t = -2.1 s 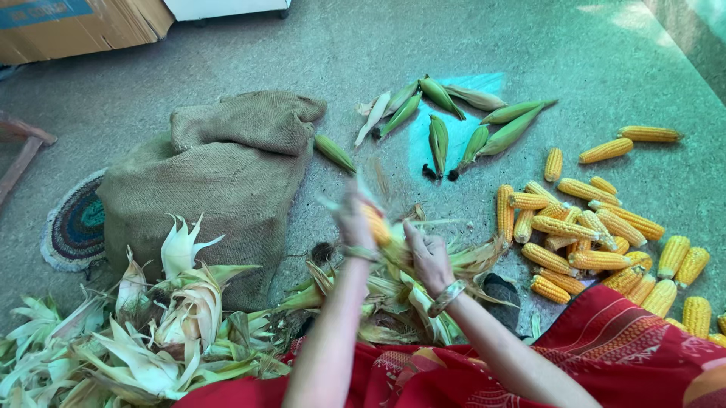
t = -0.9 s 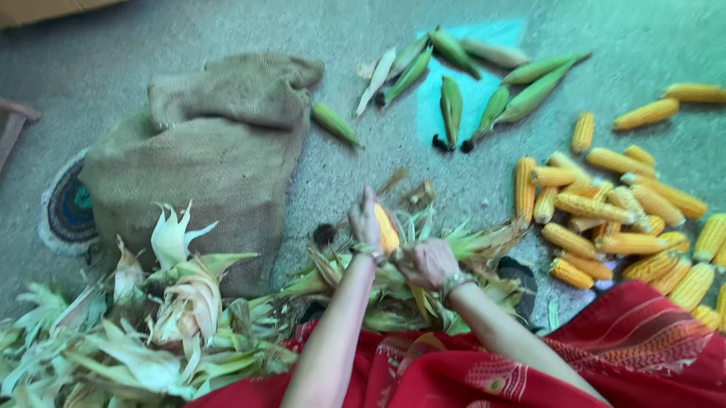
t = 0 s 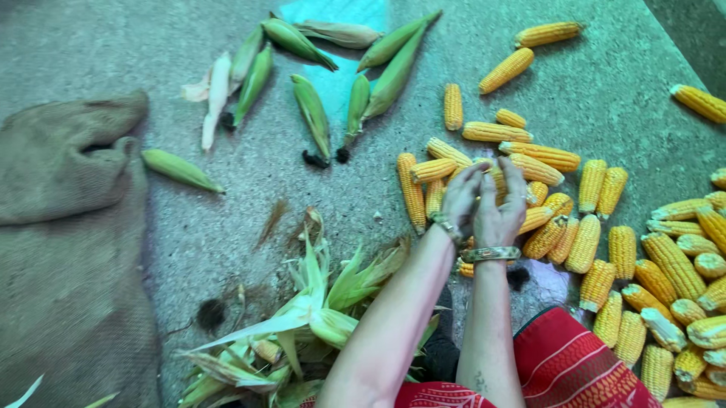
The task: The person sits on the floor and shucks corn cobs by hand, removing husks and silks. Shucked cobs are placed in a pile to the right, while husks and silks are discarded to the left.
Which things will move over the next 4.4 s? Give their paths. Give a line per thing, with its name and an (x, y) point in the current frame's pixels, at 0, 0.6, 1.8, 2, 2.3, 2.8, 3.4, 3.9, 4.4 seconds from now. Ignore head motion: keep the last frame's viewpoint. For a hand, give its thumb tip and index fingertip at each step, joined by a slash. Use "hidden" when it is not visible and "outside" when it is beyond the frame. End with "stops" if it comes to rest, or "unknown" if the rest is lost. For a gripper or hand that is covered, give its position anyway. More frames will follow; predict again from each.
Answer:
corn cob: (490, 181) (634, 229) stops
corn cob: (312, 113) (321, 106) (283, 369) (286, 320) (282, 333) (309, 384) (305, 347) (337, 319) (370, 296)
left hand: (480, 173)/(488, 165) (341, 158)/(347, 149) (257, 362)/(313, 331) (297, 356)/(272, 310) (291, 363)/(274, 315) (281, 323)/(288, 318) (295, 304)/(304, 301) (290, 337)/(296, 333) (259, 375)/(270, 367)
right hand: (486, 179)/(501, 162) (387, 206)/(380, 193) (284, 309)/(270, 284) (292, 304)/(289, 270) (299, 317)/(285, 289) (301, 359)/(295, 334) (276, 377)/(278, 355) (364, 246)/(358, 254) (436, 191)/(420, 201)

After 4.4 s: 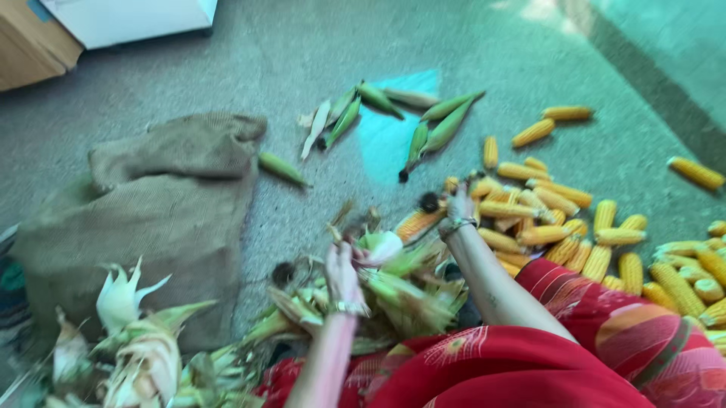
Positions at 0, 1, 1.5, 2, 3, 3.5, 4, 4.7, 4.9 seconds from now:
corn cob: (415, 227) (370, 236) (348, 220) (306, 230) (331, 247) (399, 202) (556, 214) (580, 195) (580, 195)
left hand: (346, 237)/(350, 239) (358, 259)/(352, 222) (346, 212)/(354, 225) (255, 204)/(278, 215) (308, 212)/(327, 227) (399, 198)/(395, 182) (533, 208)/(542, 202) (410, 182)/(409, 173) (417, 180)/(415, 180)
right hand: (466, 179)/(453, 187) (387, 196)/(391, 224) (362, 215)/(365, 245) (360, 248)/(372, 251) (346, 283)/(344, 262) (409, 195)/(413, 188) (549, 204)/(564, 196) (450, 205)/(446, 197) (442, 202)/(440, 193)

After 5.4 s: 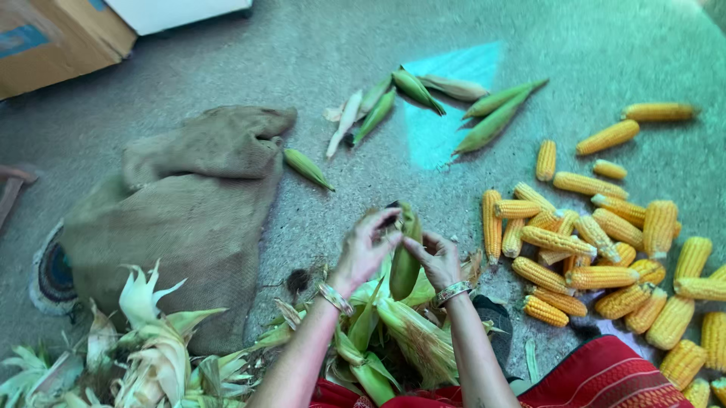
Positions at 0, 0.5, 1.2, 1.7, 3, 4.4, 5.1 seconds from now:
small corn cob: (406, 255) (376, 275) (377, 315) (383, 317) (382, 317) (393, 298) (395, 289)
left hand: (402, 239)/(395, 213) (365, 286)/(383, 271) (386, 289)/(382, 290) (384, 285)/(383, 280) (381, 288)/(384, 277) (375, 290)/(381, 290) (332, 290)/(329, 280)
right hand: (408, 241)/(411, 232) (404, 241)/(399, 238) (392, 297)/(401, 284) (394, 296)/(397, 288) (398, 281)/(398, 276) (413, 243)/(404, 251) (440, 225)/(457, 213)

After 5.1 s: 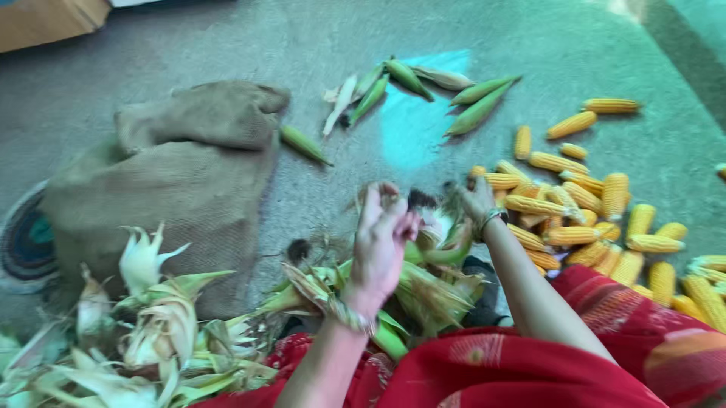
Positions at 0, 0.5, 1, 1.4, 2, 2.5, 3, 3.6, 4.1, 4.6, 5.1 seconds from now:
small corn cob: (431, 227) (390, 237) (403, 234) (425, 236) (430, 237) (393, 226) (359, 252) (299, 236) (511, 214) (459, 208) (459, 208)
bunch of green corn husks: (403, 292) (403, 292) (403, 292) (403, 292) (403, 292) (403, 292) (403, 292) (403, 292) (403, 292) (384, 267) (338, 285)
left hand: (403, 202)/(397, 197) (358, 193)/(359, 187) (373, 223)/(392, 239) (413, 232)/(413, 214) (440, 248)/(429, 231) (394, 219)/(387, 213) (352, 217)/(358, 224) (291, 200)/(288, 212) (474, 239)/(469, 227) (421, 267)/(423, 258) (356, 231)/(350, 223)
right hand: (457, 185)/(472, 177) (387, 224)/(391, 222) (413, 200)/(411, 209) (425, 197)/(422, 203) (436, 204)/(438, 218) (385, 247)/(395, 218) (373, 289)/(375, 276) (353, 297)/(356, 263) (495, 204)/(527, 202) (433, 206)/(457, 176) (383, 206)/(396, 171)

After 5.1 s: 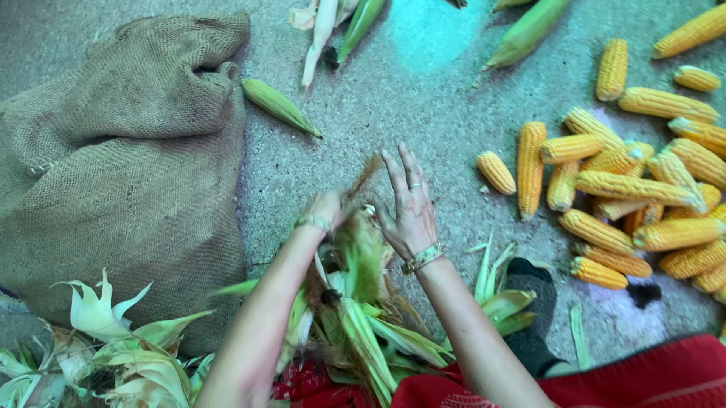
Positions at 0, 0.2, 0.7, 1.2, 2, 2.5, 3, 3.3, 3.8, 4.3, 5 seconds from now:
corn cob: (279, 107) (285, 109) (320, 122) (406, 231) (415, 302) (403, 298) (425, 299) (421, 297) (434, 285) (533, 366) (386, 326)
left hand: (353, 207)/(345, 194) (333, 158)/(337, 156) (361, 170)/(358, 169) (392, 219)/(388, 200) (416, 261)/(417, 249) (395, 240)/(399, 234) (418, 256)/(418, 255) (403, 256)/(415, 263) (431, 259)/(433, 269) outside (311, 243)/(341, 252)
right hand: (375, 203)/(388, 152) (368, 203)/(376, 151) (371, 198)/(378, 155) (408, 218)/(407, 198) (426, 271)/(430, 258) (411, 295)/(409, 283) (446, 251)/(432, 246) (434, 250)/(427, 244) (436, 233)/(425, 240) (563, 136)/(559, 139) (374, 317)/(384, 275)

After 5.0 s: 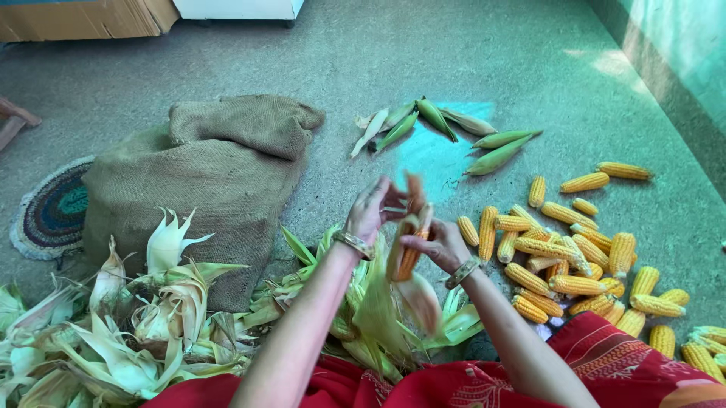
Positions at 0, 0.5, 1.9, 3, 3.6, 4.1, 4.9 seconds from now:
corn cob: (411, 247) (436, 233) (420, 257) (369, 240) (456, 216) (605, 253) hidden
left hand: (380, 186)/(392, 200) (410, 224)/(406, 247) (409, 277)/(402, 254) (373, 207)/(381, 225) (444, 215)/(448, 212) (560, 250)/(562, 248) (397, 228)/(394, 217)
right hand: (404, 241)/(409, 229) (440, 199)/(452, 194) (458, 229)/(507, 214) (386, 276)/(395, 278) (441, 226)/(458, 212) (558, 252)/(595, 249) (438, 256)/(447, 244)

